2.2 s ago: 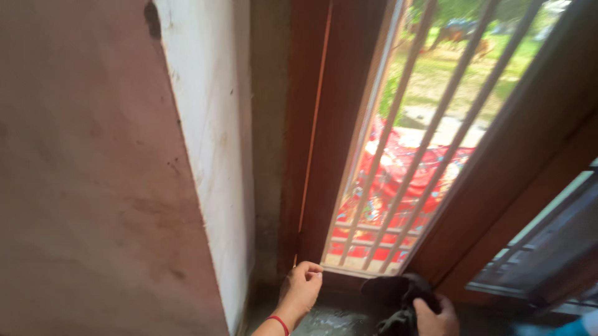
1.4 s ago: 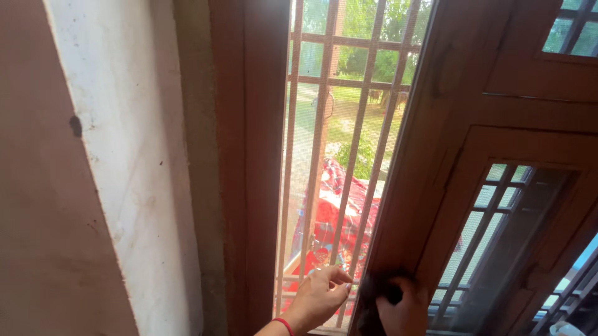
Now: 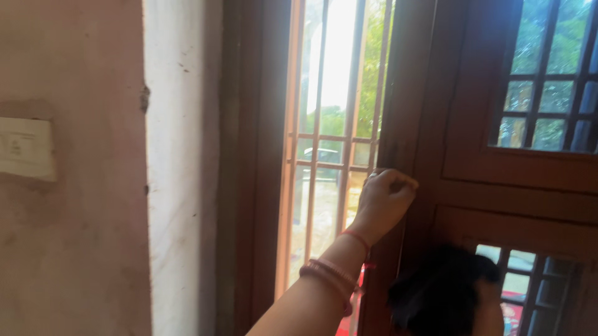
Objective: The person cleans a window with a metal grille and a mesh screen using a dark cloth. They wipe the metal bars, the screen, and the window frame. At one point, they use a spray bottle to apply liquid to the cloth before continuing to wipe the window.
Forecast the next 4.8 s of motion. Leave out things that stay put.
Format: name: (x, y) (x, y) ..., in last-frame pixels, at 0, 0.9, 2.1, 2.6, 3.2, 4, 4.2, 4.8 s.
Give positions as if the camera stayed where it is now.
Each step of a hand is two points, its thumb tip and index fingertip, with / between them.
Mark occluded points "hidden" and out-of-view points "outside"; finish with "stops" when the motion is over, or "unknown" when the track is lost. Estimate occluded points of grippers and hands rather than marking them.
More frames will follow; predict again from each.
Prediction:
dark cloth: (441, 289) (424, 266) (257, 228) (272, 215) (293, 207) (281, 242) (284, 207) (293, 297)
wood-framed mesh screen shutter: (332, 159) (311, 153) (175, 144) (148, 155) stops
left hand: (411, 186)/(411, 184) (387, 152)/(384, 165) (126, 165)/(148, 170) (228, 215)/(229, 178) (248, 247)/(254, 231) (257, 290)/(260, 282) (258, 296)/(264, 289) (258, 328)/(263, 323)
right hand: (483, 264)/(474, 248) (460, 233)/(451, 217) (274, 191)/(263, 189) (274, 202)/(283, 191) (279, 216)/(282, 188) (270, 245)/(264, 231) (270, 227)/(262, 216) (275, 298)/(273, 282)

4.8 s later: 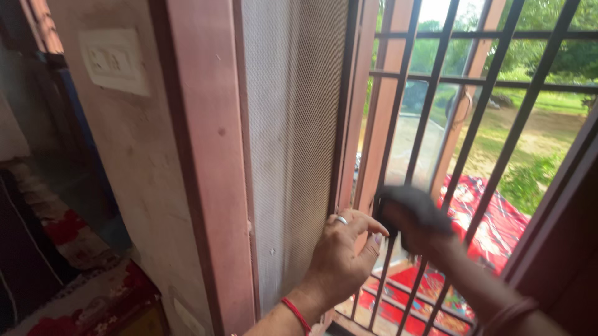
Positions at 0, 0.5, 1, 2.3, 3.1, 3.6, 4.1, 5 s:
dark cloth: (411, 213) (420, 257) (462, 222) outside outside outside outside outside
left hand: (377, 238)/(380, 233) (384, 255)/(387, 248) (389, 266)/(389, 260) (378, 326)/(379, 321) (366, 324)/(366, 322) (368, 323)/(367, 319) (400, 310)/(402, 278) (389, 319)/(401, 280)
right hand: (388, 211)/(387, 194) (395, 264)/(396, 250) (445, 234)/(459, 214) outside outside outside/(375, 328) outside outside

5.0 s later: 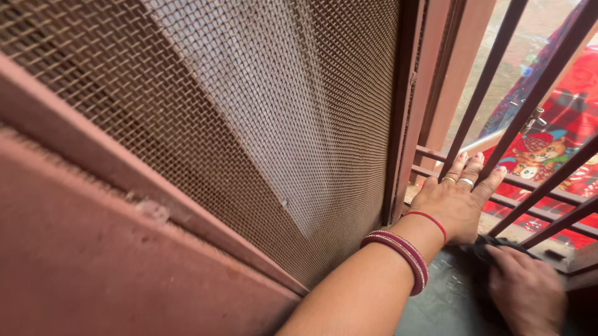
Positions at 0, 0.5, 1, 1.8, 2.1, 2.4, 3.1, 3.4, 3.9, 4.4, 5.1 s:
dark cloth: (488, 259) (468, 258) (419, 259) (479, 273) (455, 271) (481, 278) (441, 246) (477, 261) (499, 259) (500, 271) (495, 268)
left hand: (473, 217)/(502, 166) (489, 223)/(509, 169) (463, 202)/(510, 171) (463, 202)/(508, 170) (460, 203)/(504, 171) (469, 207)/(506, 170) (472, 209)/(505, 171) (458, 204)/(503, 172) (456, 204)/(495, 171) (454, 202)/(495, 165) (463, 208)/(497, 166)
right hand: (495, 265)/(493, 249) (476, 256)/(475, 241) (421, 228)/(419, 218) (490, 281)/(482, 253) (466, 285)/(446, 258) (493, 264)/(497, 242) (458, 227)/(470, 221) (500, 272)/(495, 259) (529, 264)/(536, 251) (535, 273)/(536, 265) (521, 277)/(532, 267)

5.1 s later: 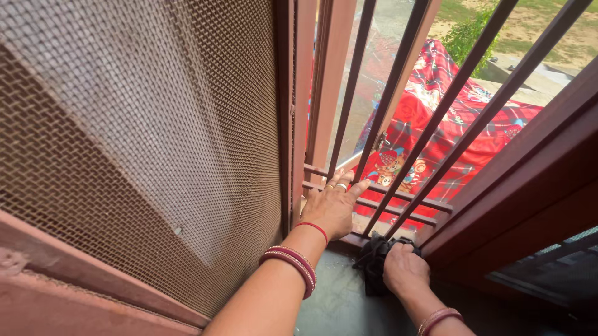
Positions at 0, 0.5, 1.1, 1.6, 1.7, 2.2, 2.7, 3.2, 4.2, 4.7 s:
dark cloth: (377, 261) (372, 264) (410, 211) (411, 216) (408, 221) (408, 216) (406, 233) (396, 233) (383, 243) (391, 212)
left hand: (348, 216)/(366, 180) (344, 209)/(367, 178) (345, 212)/(367, 179) (344, 211)/(363, 182) (344, 212)/(362, 183) (343, 210)/(360, 177) (342, 212)/(360, 178) (345, 209)/(363, 175) (363, 209)/(356, 187) (401, 200)/(385, 183)
right hand: (394, 264)/(400, 255) (393, 268)/(397, 259) (428, 212)/(436, 202) (435, 221)/(439, 216) (434, 218)/(438, 215) (432, 203)/(430, 201) (428, 224)/(428, 227) (418, 222)/(416, 217) (411, 240)/(410, 220) (396, 218)/(391, 195)

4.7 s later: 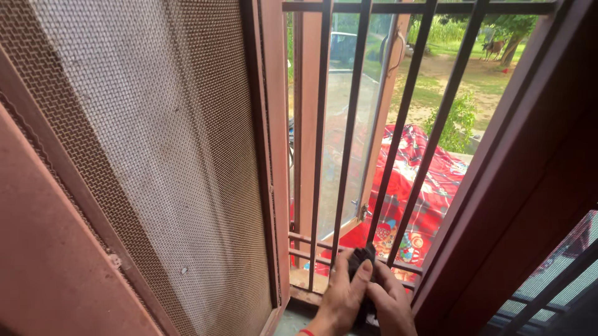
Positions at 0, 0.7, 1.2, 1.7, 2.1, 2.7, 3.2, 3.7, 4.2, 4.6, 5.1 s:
dark cloth: (363, 275) (398, 172) (380, 236) (390, 184) (382, 243) (372, 253) (369, 264) (382, 258) (387, 248) (380, 264) (384, 260)
left hand: (364, 263)/(354, 249) (416, 178)/(386, 156) (385, 239)/(368, 222) (401, 187)/(381, 172) (381, 254)/(361, 234) (384, 264)/(358, 246) (373, 278)/(360, 259) (385, 266)/(373, 246) (388, 265)/(377, 241) (379, 273)/(371, 249) (383, 266)/(372, 245)
right hand: (370, 282)/(366, 261) (436, 188)/(406, 179) (427, 227)/(394, 216) (426, 235)/(389, 225) (420, 236)/(390, 233) stops

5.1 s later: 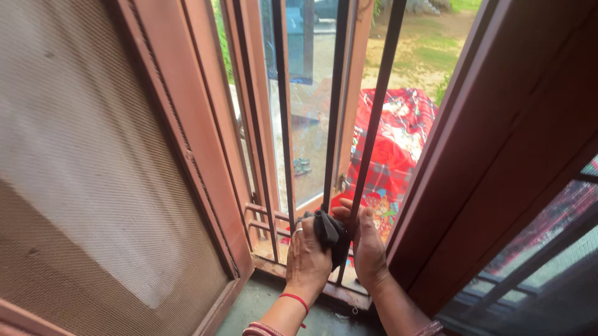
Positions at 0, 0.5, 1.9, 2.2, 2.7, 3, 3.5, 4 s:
dark cloth: (329, 233) (330, 209) (357, 189) (347, 242) (346, 191) (342, 242) (342, 227) (340, 232)
left hand: (328, 240)/(316, 217) (332, 215)/(313, 189) (374, 203)/(348, 175) (350, 244)/(338, 225) (353, 209)/(342, 184) (343, 249)/(339, 233) (336, 236)/(338, 212) (303, 219)/(312, 212)
right hand: (369, 209)/(340, 201) (373, 206)/(338, 200) (393, 220)/(373, 203) (380, 241)/(365, 230) (392, 232)/(369, 204) (368, 256)/(359, 246) (338, 235)/(357, 224) (341, 232)/(373, 221)

